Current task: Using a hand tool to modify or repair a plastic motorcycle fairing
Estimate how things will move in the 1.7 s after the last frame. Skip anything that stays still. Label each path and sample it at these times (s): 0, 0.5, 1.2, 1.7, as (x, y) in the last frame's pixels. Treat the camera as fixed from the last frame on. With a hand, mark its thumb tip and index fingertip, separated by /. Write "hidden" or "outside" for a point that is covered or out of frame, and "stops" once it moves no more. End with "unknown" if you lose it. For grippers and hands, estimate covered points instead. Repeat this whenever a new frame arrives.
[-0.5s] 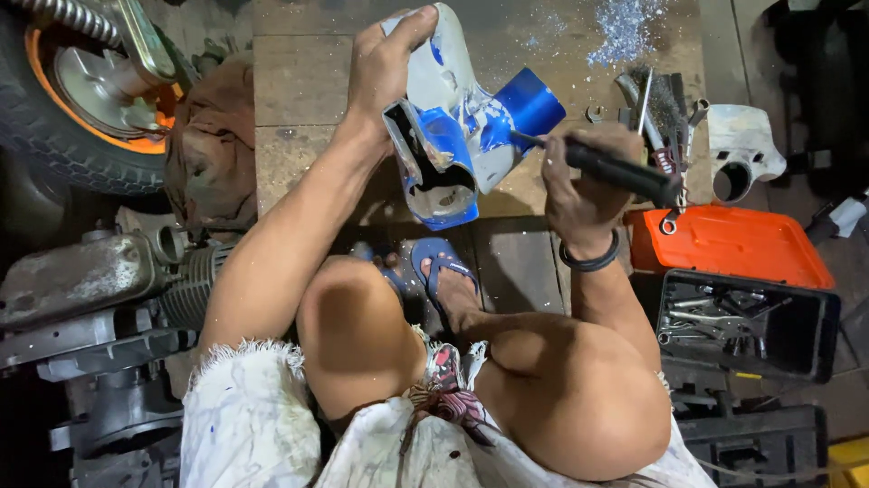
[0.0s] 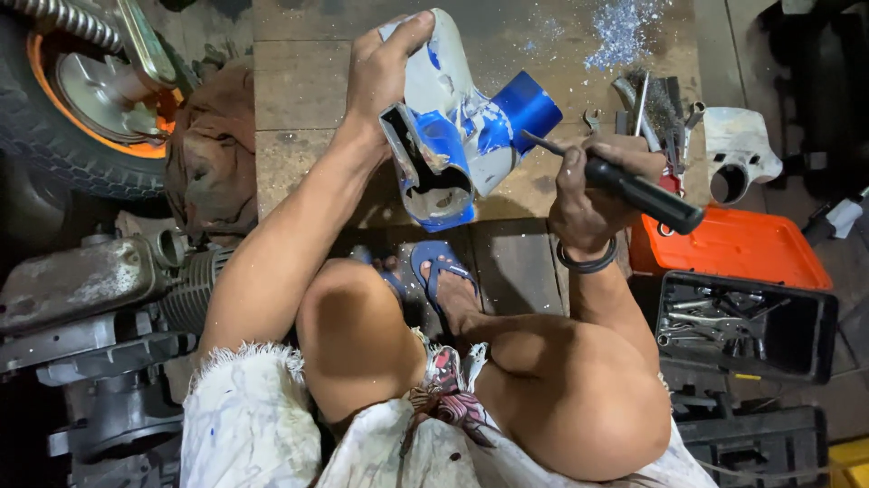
black-handled scraping tool: (618, 182) (637, 179) (608, 181) (608, 178)
right hand: (567, 143)/(593, 147) (596, 148)/(640, 156) (566, 148)/(587, 151) (573, 152)/(605, 156)

